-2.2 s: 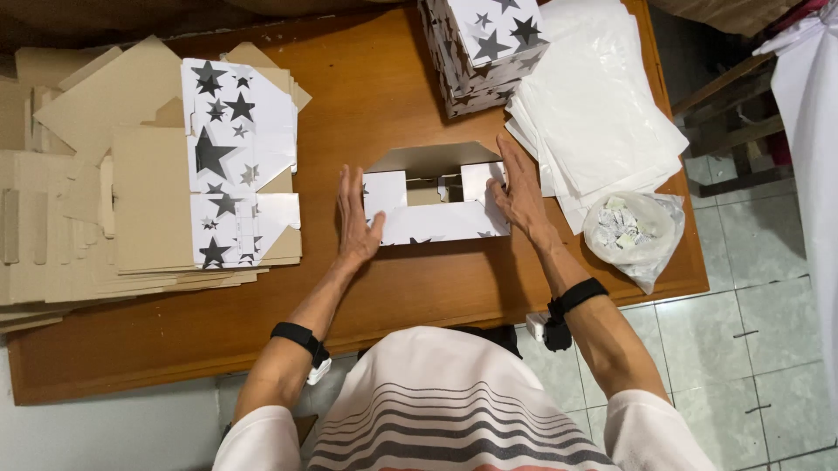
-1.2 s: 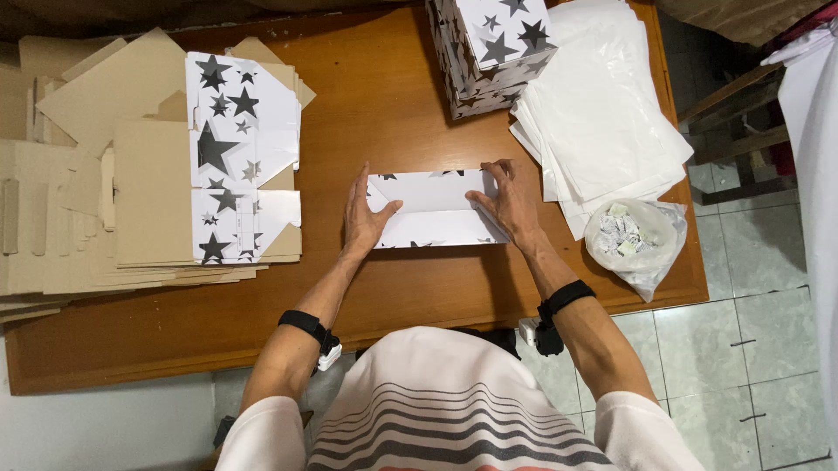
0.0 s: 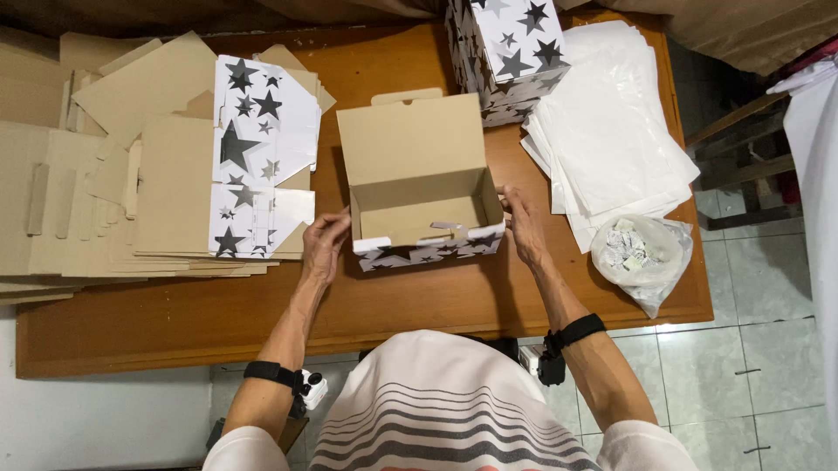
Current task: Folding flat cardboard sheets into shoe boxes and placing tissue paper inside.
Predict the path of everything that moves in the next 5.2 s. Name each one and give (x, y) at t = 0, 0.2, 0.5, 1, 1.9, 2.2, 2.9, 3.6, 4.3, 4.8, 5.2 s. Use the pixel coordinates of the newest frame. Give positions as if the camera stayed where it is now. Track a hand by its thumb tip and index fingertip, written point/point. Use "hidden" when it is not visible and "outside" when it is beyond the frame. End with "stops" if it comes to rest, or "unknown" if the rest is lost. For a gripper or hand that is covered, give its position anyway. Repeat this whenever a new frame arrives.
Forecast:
white tissue paper sheet: (613, 120) (613, 120) (613, 120) (613, 120) (613, 120) (613, 120) (613, 120) (613, 120) (594, 131) (484, 167) (429, 185)
small cardboard scrap: (445, 226) (445, 226) (445, 226) (445, 226) (474, 243) (476, 243) (418, 282) (358, 324) hidden hidden hidden
left hand: (343, 219)/(343, 218) (362, 231)/(356, 218) (371, 227)/(361, 209) (357, 218)/(350, 201) (466, 257)/(470, 246) (468, 254)/(467, 244) (459, 250)/(449, 250) (363, 321)/(359, 318) (385, 202)/(378, 180) (381, 250)/(387, 241) (386, 248)/(377, 252)
right hand: (510, 188)/(494, 192) (492, 209)/(493, 208) (490, 210)/(498, 201) (503, 207)/(505, 203) (580, 209)/(590, 200) (572, 192)/(579, 186) (478, 242)/(481, 238) (583, 207)/(596, 184) (572, 164)/(589, 190) (423, 222)/(439, 217) (390, 248)/(402, 236)

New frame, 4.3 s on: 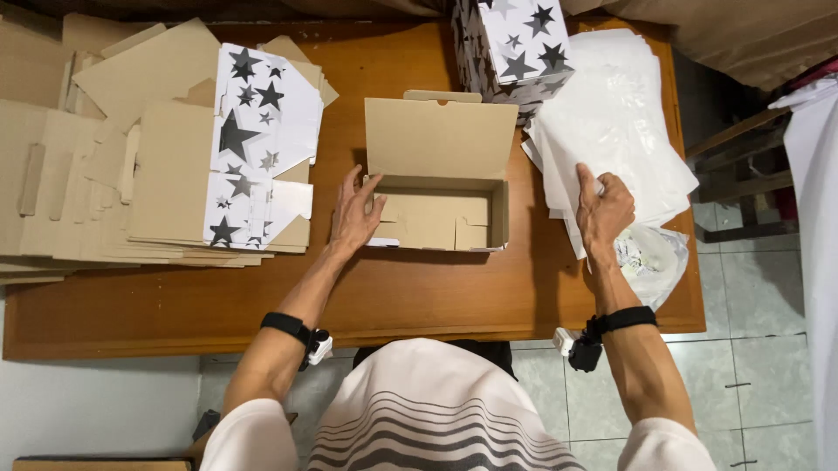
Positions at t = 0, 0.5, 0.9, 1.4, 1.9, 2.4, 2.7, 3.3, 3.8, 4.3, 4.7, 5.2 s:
white tissue paper sheet: (600, 137) (486, 168) (430, 183) (433, 188) (432, 196) (435, 195) (438, 197) (444, 182) (444, 182) (444, 182) (444, 182) (444, 192)
small white silica gel packet: hidden hidden hidden hidden hidden hidden hidden hidden hidden (622, 246) (551, 206) (438, 232)
left hand: (385, 198)/(380, 175) (379, 246)/(385, 237) (384, 245)/(374, 248) (403, 189)/(405, 164) (410, 191)/(403, 159) (408, 189)/(398, 163) (411, 189)/(405, 166) (393, 204)/(366, 165) (381, 205)/(360, 171) (377, 211)/(375, 179) (382, 209)/(379, 177) (406, 188)/(394, 171)
right hand: (576, 170)/(591, 196) (422, 220)/(438, 216) (387, 244)/(400, 233) (435, 229)/(438, 231) (438, 250)/(433, 218) (473, 197)/(483, 166) (476, 195)/(485, 169) (578, 212)/(586, 200) (616, 238)/(629, 234) (623, 240)/(626, 243) (559, 203)/(557, 204) (487, 184)/(505, 178)

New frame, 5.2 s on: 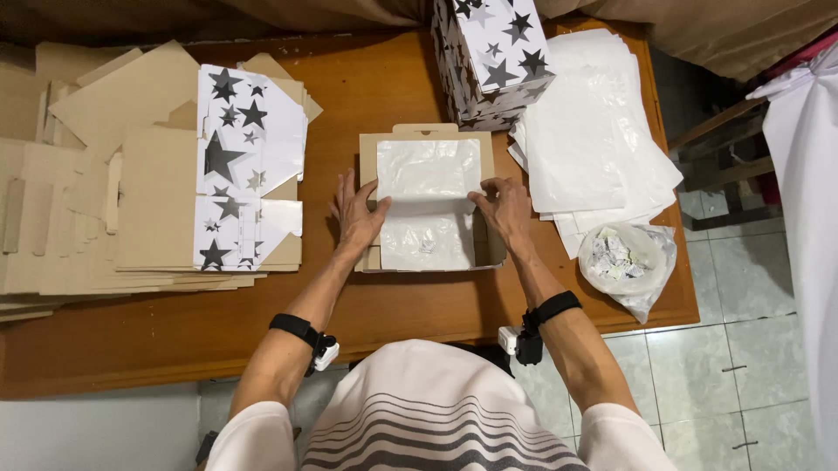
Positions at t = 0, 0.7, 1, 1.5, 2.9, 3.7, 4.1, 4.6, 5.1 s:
white tissue paper sheet: (428, 204) (428, 212) (427, 233) (425, 237) (435, 222) (435, 222) hidden hidden hidden
left hand: (390, 202)/(378, 185) (381, 213)/(372, 185) (377, 248)/(386, 236) (368, 227)/(354, 193) (378, 255)/(374, 227) (380, 256)/(354, 204) (379, 256)/(364, 203) (371, 255)/(391, 241) (407, 265)/(411, 241)
right hand: (471, 193)/(488, 186) (478, 213)/(494, 179) (473, 244)/(471, 239) (457, 248)/(465, 235) (492, 261)/(501, 227) (506, 208)/(505, 175) (495, 233)/(492, 205) (484, 266)/(477, 245) (454, 273)/(457, 243)

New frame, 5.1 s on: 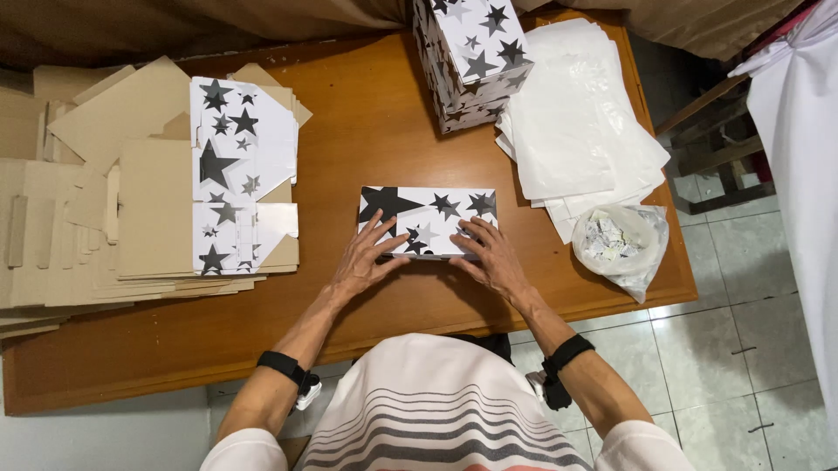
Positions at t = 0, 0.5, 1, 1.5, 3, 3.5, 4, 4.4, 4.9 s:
star-patterned shoe box: (428, 222) (428, 224) (427, 225) (429, 227) (400, 210) (345, 244) outside hidden hidden
left hand: (406, 264)/(408, 240) (406, 273)/(410, 248) (404, 269)/(412, 251) (405, 272)/(411, 252) (406, 272)/(390, 237) (385, 314)/(360, 292) outside unknown
right hand: (451, 269)/(453, 240) (455, 271)/(449, 248) (442, 274)/(428, 263) (438, 278)/(425, 262) (447, 260)/(439, 226) (420, 282)/(407, 261) (149, 467)/outside unknown

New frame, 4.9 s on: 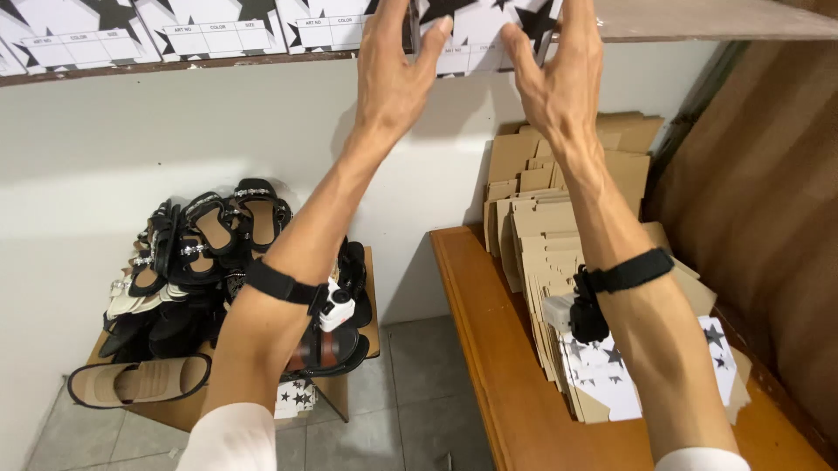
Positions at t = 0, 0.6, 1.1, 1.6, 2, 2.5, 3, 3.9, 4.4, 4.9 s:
star-patterned shoe box: (482, 29) (462, 19) (456, 24) hidden hidden hidden hidden hidden (613, 62) (613, 62)
star-patterned shoe box: outside outside outside outside outside outside outside outside (709, 59) outside
left hand: (447, 26)/outside (415, 17)/outside (416, 23)/outside (634, 236)/(644, 194) outside outside outside (806, 365)/outside (730, 87)/(697, 76) unknown
right hand: (507, 27)/outside (473, 14)/outside (478, 25)/outside (654, 249)/(699, 215) outside outside outside outside outside outside/(738, 3)

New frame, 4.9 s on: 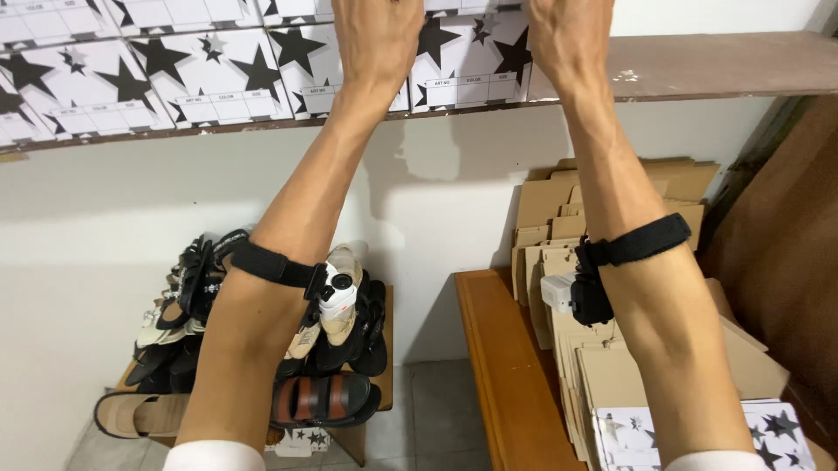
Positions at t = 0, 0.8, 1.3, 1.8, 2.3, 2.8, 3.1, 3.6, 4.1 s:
right hand: outside/(549, 5) outside/(533, 10) (516, 5)/(525, 1) (555, 64)/(588, 23) (772, 383)/(804, 365) outside outside outside outside

